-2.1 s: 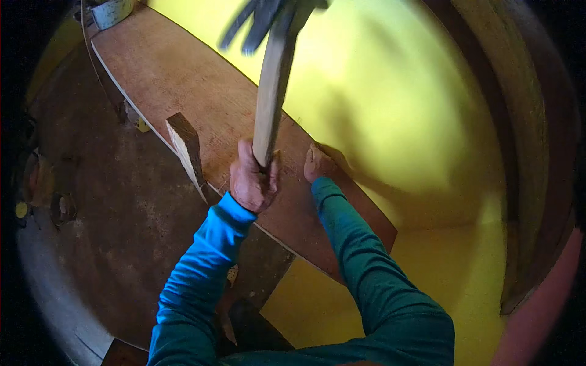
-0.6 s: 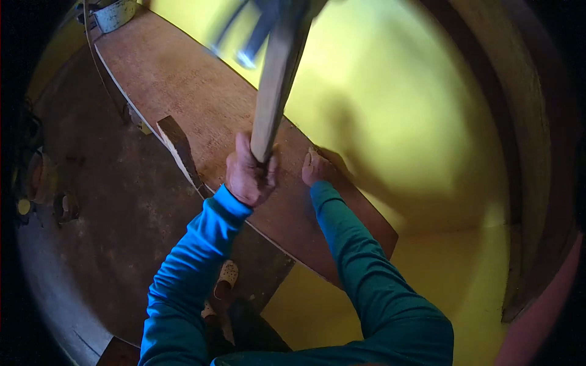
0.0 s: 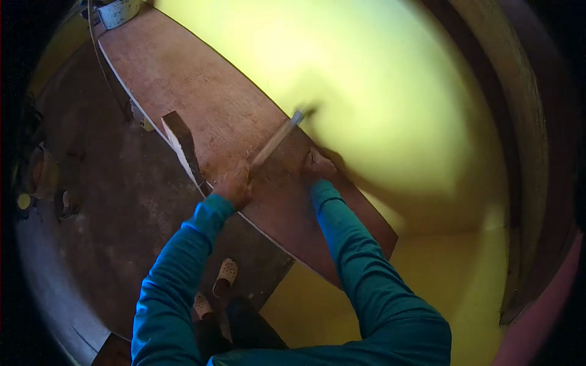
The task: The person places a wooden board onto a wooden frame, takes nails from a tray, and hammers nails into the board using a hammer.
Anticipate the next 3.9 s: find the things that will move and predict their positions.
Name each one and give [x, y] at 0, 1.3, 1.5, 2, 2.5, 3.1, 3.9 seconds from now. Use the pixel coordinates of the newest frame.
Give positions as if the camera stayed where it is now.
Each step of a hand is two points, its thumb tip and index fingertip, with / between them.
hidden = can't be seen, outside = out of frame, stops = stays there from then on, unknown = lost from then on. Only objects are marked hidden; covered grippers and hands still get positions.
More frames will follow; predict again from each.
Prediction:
claw hammer with wooden handle: [275, 142] [226, 266] [223, 295] [252, 298] [337, 282] [357, 300] [361, 296]
left hand: [253, 175]/[250, 161] [215, 313]/[206, 297] [204, 330]/[200, 315] [221, 331]/[218, 315] [305, 290]/[305, 280] [319, 313]/[328, 300] [328, 305]/[343, 294]
right hand: [311, 156]/[313, 151] [326, 231]/[324, 237] [323, 278]/[321, 284] [278, 338]/[274, 336] [319, 317]/[316, 317] [365, 293]/[365, 292] [361, 289]/[361, 287]

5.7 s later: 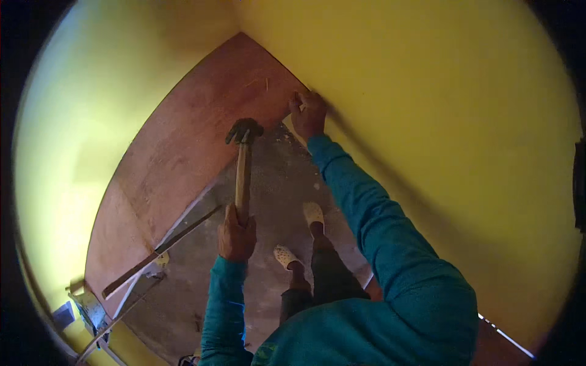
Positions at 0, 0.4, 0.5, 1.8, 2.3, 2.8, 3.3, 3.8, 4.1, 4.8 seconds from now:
claw hammer with wooden handle: [244, 169] [262, 97] [269, 110] [255, 119] [268, 121] [259, 115] [256, 131] [264, 125] [261, 104] [275, 98]
left hand: [251, 217]/[239, 206] [268, 172]/[245, 153] [253, 164]/[239, 149] [251, 171]/[245, 160] [260, 169]/[247, 162] [254, 172]/[242, 163] [263, 172]/[246, 159] [259, 166]/[251, 150] [264, 144]/[254, 126] [264, 149]/[259, 135]
right hand: [291, 101]/[300, 95] [260, 118]/[266, 117] [250, 125]/[254, 124] [252, 123]/[258, 120] [252, 123]/[259, 120] [256, 125]/[263, 120] [295, 112]/[281, 115] [311, 103]/[302, 106] [313, 107]/[306, 108] [312, 105]/[299, 108]

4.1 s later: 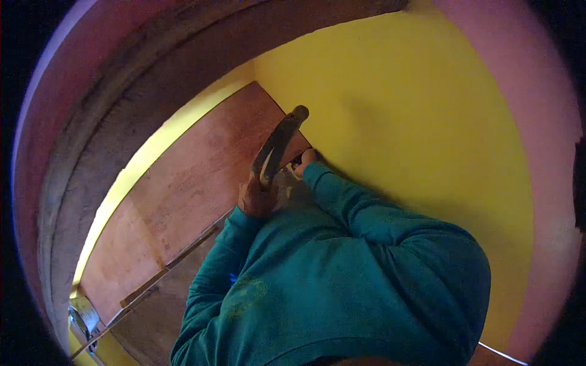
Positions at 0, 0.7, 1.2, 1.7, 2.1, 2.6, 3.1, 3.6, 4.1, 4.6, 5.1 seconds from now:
claw hammer with wooden handle: [273, 151] [282, 146] [279, 138] [279, 160] [281, 163] [274, 162] [290, 155] [242, 165] [191, 150] [211, 169] [213, 192]
small metal nail: [274, 134] [274, 134] [274, 134] [274, 134] [274, 134] [274, 134] [274, 134] [274, 134] [274, 134] [247, 117] [224, 102]
left hand: [274, 185]/[266, 169] [271, 187]/[267, 175] [278, 181]/[269, 163] [269, 187]/[267, 175] [267, 188]/[264, 176] [263, 189]/[261, 177] [269, 187]/[270, 173] [240, 194]/[234, 191] [196, 163]/[189, 159] [223, 203]/[219, 206] [228, 233]/[221, 236]
right hand: [308, 149]/[302, 149] [308, 148]/[296, 149] [309, 150]/[298, 152] [304, 147]/[297, 152] [294, 154]/[301, 152] [305, 147]/[296, 147] [307, 146]/[299, 144] [302, 161]/[297, 164] [289, 207]/[286, 203] [264, 126]/[267, 122] [226, 104]/[228, 102]

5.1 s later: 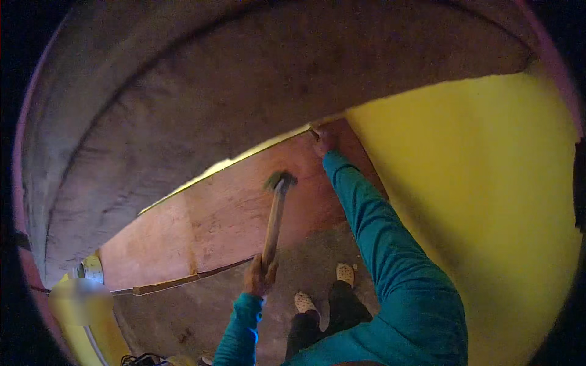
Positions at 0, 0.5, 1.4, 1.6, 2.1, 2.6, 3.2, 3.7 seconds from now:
claw hammer with wooden handle: [276, 218] [302, 144] [290, 117] [280, 125] [286, 145] [287, 151] [298, 152] [302, 137]
left hand: [277, 263]/[268, 263] [289, 189]/[280, 187] [282, 175]/[272, 175] [281, 173]/[271, 169] [279, 180]/[269, 175] [283, 180]/[273, 174] [285, 191]/[275, 187] [286, 184]/[276, 177]
right hand: [313, 133]/[315, 131] [321, 128]/[321, 131] [336, 150]/[338, 140] [333, 148]/[335, 136] [333, 148]/[334, 137] [333, 148]/[335, 138] [335, 150]/[338, 139] [335, 151]/[339, 140]

